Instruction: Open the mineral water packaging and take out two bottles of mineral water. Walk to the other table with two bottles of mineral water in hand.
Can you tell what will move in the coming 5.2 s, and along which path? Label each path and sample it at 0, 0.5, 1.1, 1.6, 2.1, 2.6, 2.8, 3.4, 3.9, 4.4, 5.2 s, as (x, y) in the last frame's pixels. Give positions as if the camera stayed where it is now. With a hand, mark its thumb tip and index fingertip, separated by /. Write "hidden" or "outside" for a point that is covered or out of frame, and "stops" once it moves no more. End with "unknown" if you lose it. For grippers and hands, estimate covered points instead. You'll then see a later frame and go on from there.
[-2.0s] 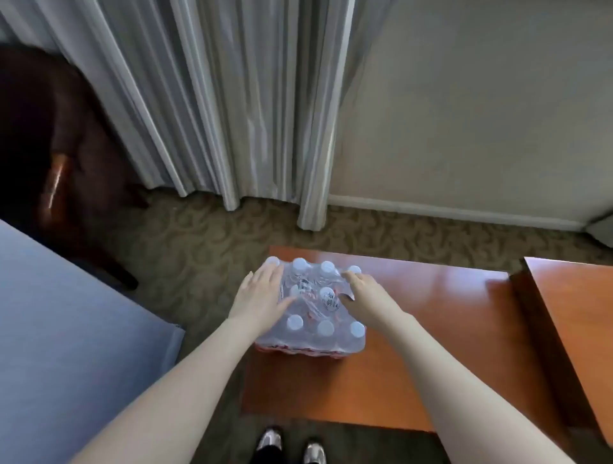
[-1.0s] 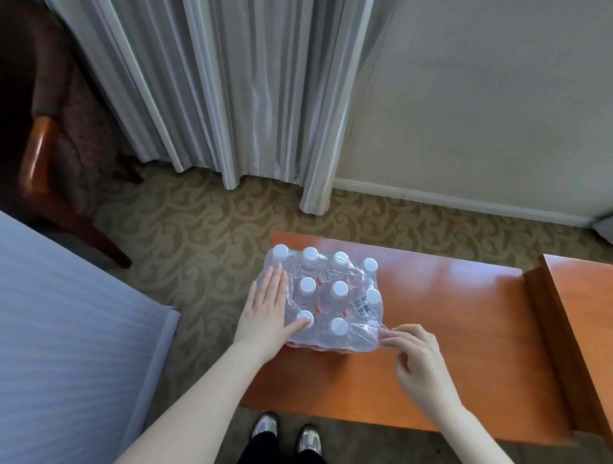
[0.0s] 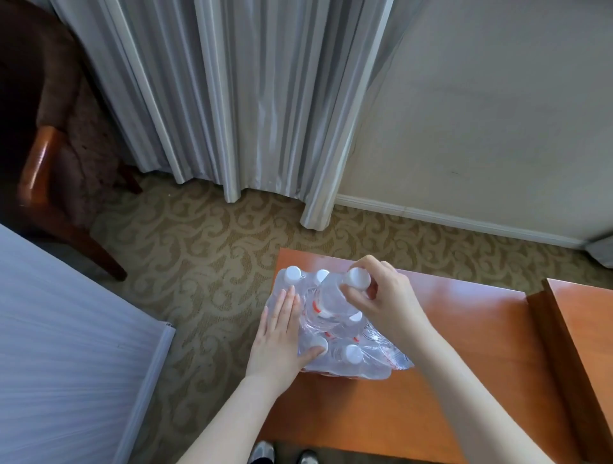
white-capped water bottle: (332, 298) (368, 316) (318, 293) (313, 285) (319, 274) (404, 274) (521, 294) hidden hidden hidden hidden
white-capped water bottle: (351, 323) (351, 323) (351, 323) (345, 321) (387, 280) (548, 325) outside hidden hidden hidden hidden
left hand: (324, 342)/(292, 291) (404, 310)/(388, 248) (347, 257)/(342, 253) (344, 252)/(338, 252) (354, 230)/(345, 234) (480, 208)/(448, 221) outside/(572, 247) unknown
right hand: (343, 286)/(354, 281) (375, 273)/(385, 273) (359, 310)/(362, 299) (340, 324)/(352, 319) (396, 247)/(401, 242) (562, 232)/(588, 251) outside unknown

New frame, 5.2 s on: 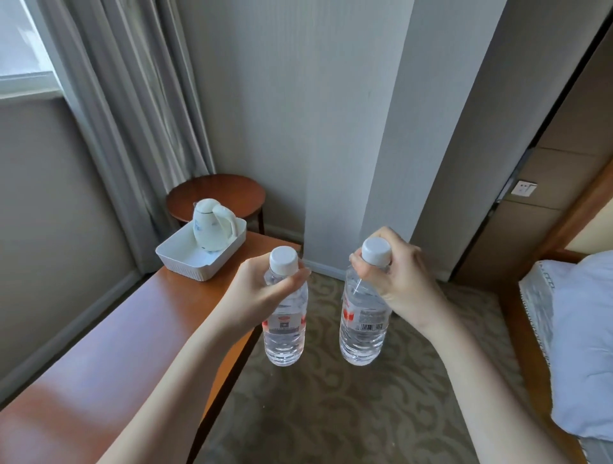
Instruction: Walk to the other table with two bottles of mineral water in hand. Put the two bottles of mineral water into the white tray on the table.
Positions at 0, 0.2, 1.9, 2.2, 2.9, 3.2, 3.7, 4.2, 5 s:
white-capped water bottle: (284, 311) (288, 265) hidden (234, 253) (235, 247) (228, 239) (181, 215) (171, 227) (168, 230)
white-capped water bottle: (366, 306) (354, 255) (246, 238) (245, 238) (244, 238) (239, 224) (194, 201) (182, 218) (179, 221)
left hand: (306, 270)/(302, 275) (305, 232)/(302, 236) unknown
right hand: (349, 255)/(370, 258) (336, 220)/(350, 220) (243, 238)/(236, 237) unknown

